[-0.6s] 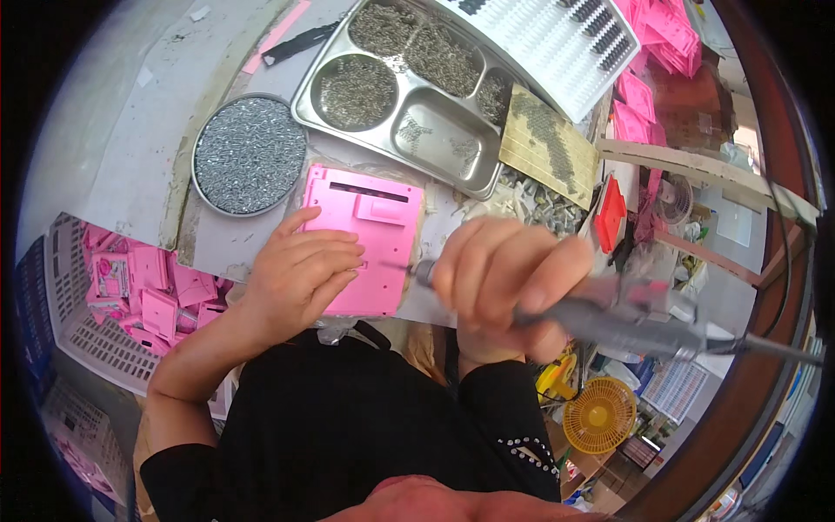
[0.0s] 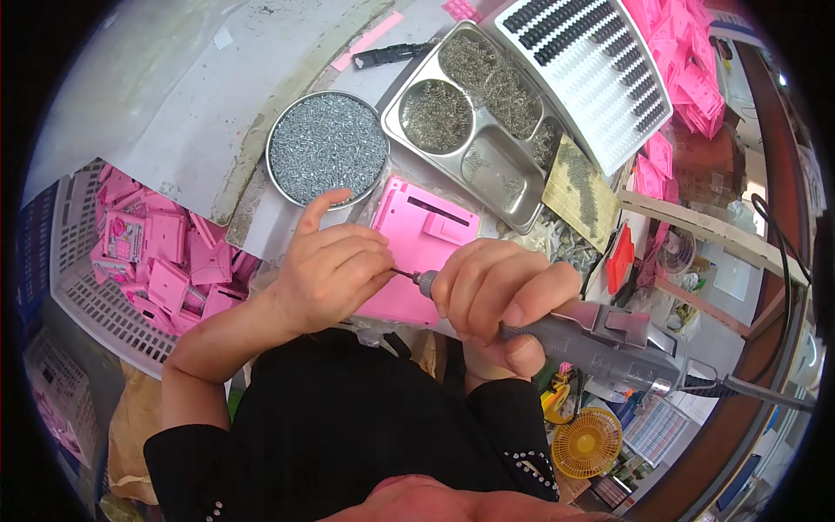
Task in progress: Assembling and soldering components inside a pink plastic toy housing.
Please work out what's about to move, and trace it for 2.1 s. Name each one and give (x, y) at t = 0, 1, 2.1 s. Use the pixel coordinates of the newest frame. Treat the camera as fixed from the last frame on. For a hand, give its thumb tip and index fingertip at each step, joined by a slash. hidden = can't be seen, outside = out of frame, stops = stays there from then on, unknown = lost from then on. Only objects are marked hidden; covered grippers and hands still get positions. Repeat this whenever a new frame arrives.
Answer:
gray electric screwdriver: (581, 343) (530, 253) (494, 348)
left hand: (389, 268)/(387, 264) (356, 220)/(355, 216) (334, 148)/(335, 146)
right hand: (526, 365)/(517, 320) (414, 216)/(444, 209) (372, 322)/(392, 309)

